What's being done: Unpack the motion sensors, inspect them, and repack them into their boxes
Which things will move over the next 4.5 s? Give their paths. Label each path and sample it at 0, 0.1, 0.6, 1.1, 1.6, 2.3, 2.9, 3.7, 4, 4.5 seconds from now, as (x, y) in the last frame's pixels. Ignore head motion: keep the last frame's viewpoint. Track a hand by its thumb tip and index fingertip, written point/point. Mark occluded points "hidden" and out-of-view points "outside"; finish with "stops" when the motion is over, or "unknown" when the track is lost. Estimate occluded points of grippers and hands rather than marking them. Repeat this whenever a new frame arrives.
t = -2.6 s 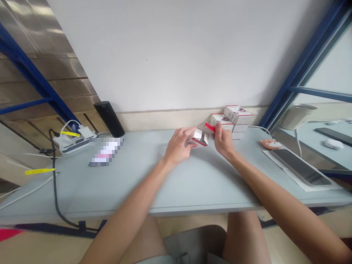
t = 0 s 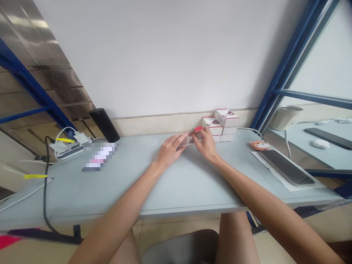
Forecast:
white and red cardboard box: (186, 141) (185, 139) (175, 139) (170, 141) (166, 141) stops
white motion sensor: hidden hidden (193, 135) (196, 134) (190, 137) (182, 136) (179, 133) (176, 137) (181, 142) (183, 146)
clear plastic bag: hidden hidden (195, 134) (198, 134) (191, 136) (187, 132) (212, 117) (195, 135) stops
left hand: (185, 146)/(187, 134) (185, 146)/(186, 133) (176, 143)/(179, 130) (170, 149)/(177, 137) (185, 142)/(179, 137) (172, 134)/(178, 136) (173, 139)/(172, 134) (176, 145)/(177, 134) (179, 143)/(183, 135) (179, 144)/(187, 140)
right hand: (193, 135)/(192, 135) (193, 134)/(193, 134) (207, 127)/(205, 126) (210, 125)/(210, 129) (202, 128)/(203, 131) (194, 129)/(196, 134) (213, 122)/(215, 119) (193, 134)/(191, 137) (192, 131)/(189, 137) (191, 135)/(190, 138)

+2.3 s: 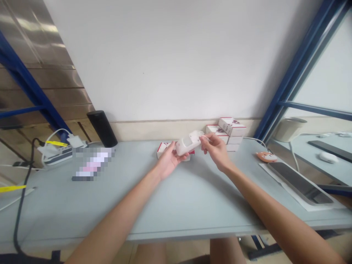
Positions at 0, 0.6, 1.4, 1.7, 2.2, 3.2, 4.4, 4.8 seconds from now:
white motion sensor: (188, 144) (183, 140) (182, 144) (186, 150) (189, 155) (188, 159) (175, 160) (175, 160)
clear plastic bag: (193, 140) (221, 125) (200, 143) stops
left hand: (177, 141)/(183, 144) (177, 147)/(176, 141) (181, 154)/(182, 142) (185, 152)/(188, 142) (184, 152)/(193, 148) (183, 154)/(193, 153) (170, 154)/(179, 161) (172, 155)/(181, 155)
right hand: (202, 137)/(203, 143) (222, 130)/(224, 127) (199, 142)/(196, 145) (199, 138)/(195, 145) (198, 143)/(195, 147) (216, 128)/(217, 136) (238, 122)/(239, 133) (237, 125)/(241, 135)

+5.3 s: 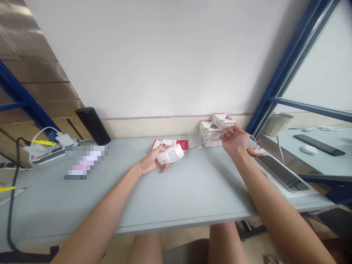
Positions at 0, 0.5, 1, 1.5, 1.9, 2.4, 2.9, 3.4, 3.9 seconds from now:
white motion sensor: (171, 155) (174, 154) (177, 152) (173, 148) (175, 149) (175, 150) (178, 153) (181, 155) (180, 152)
clear plastic bag: (194, 139) (194, 139) (194, 139) (194, 141) (196, 133) (204, 134) (202, 140) (197, 143) (186, 139)
left hand: (168, 149)/(176, 148) (169, 147)/(178, 146) (171, 148)/(182, 150) (167, 144)/(176, 143) (169, 146)/(178, 146) (170, 146)/(179, 147) (173, 148)/(184, 150) (176, 148)/(182, 142) (175, 146)/(180, 144)
right hand: (233, 124)/(235, 129) (200, 136)/(199, 134) (189, 142)/(186, 146) (196, 148)/(195, 140) (200, 137)/(200, 137) (216, 131)/(217, 129) (212, 137)/(212, 133) (207, 137)/(208, 136) (203, 129)/(195, 134)

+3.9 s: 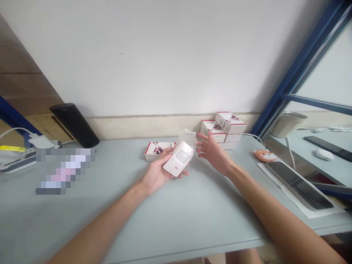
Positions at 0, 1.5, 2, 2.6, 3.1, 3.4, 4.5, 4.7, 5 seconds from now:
white motion sensor: (179, 159) (180, 154) (183, 157) (172, 146) (173, 146) (178, 146) (180, 158) (180, 151) (181, 148)
clear plastic bag: (186, 144) (182, 149) (183, 154) (170, 145) (171, 145) (177, 146) (180, 158) (180, 150) (180, 147)
left hand: (173, 152)/(178, 149) (180, 165)/(179, 152) (182, 170)/(180, 159) (170, 147)/(171, 143) (171, 148)/(171, 141) (177, 156)/(161, 135) (171, 151)/(176, 148) (167, 149)/(179, 155) (172, 148)/(177, 156)
right hand: (206, 132)/(196, 137) (187, 167)/(185, 166) (185, 174)/(180, 162) (186, 158)/(187, 161) (187, 151)/(188, 148) (193, 146)/(198, 147) (194, 149)/(196, 155) (195, 145)/(197, 154) (196, 144)/(198, 152)

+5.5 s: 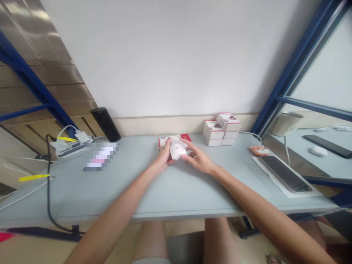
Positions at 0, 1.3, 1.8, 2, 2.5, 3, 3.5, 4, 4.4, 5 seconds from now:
white and red cardboard box: (167, 142) (185, 151) stops
white motion sensor: (178, 149) (199, 125) (191, 129) (193, 130) (195, 130) (191, 135) hidden hidden hidden hidden
clear plastic bag: (178, 147) (199, 122) (192, 126) (193, 127) (195, 128) (191, 134) hidden hidden hidden hidden
left hand: (172, 136)/(178, 147) (179, 144)/(181, 150) (176, 143)/(179, 148) (177, 144)/(179, 149) (177, 144)/(180, 150) (176, 144)/(179, 148) (181, 145)/(178, 136) (186, 151)/(184, 142) (185, 152)/(182, 138) (184, 151)/(185, 141)
right hand: (183, 158)/(181, 141) (200, 137)/(201, 130) (199, 135)/(195, 136) (198, 136)/(202, 126) (198, 140)/(202, 124) (197, 139)/(193, 141) (193, 140)/(198, 130) (193, 143)/(196, 142) (194, 141)/(193, 142) (190, 146)/(189, 145)

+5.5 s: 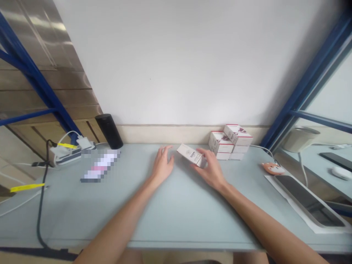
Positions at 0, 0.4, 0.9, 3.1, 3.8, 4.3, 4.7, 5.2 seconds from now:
white and red cardboard box: (191, 155) (181, 157) (170, 148) (165, 147) stops
left hand: (175, 155)/(173, 149) (190, 171)/(186, 154) (171, 158)/(171, 146) unknown
right hand: (191, 166)/(195, 152) (196, 166)/(189, 157) (215, 151)/(210, 151) (214, 155)/(212, 156) (217, 152)/(212, 153) (222, 148)/(225, 135) (219, 152)/(221, 139) (222, 143)/(223, 142)

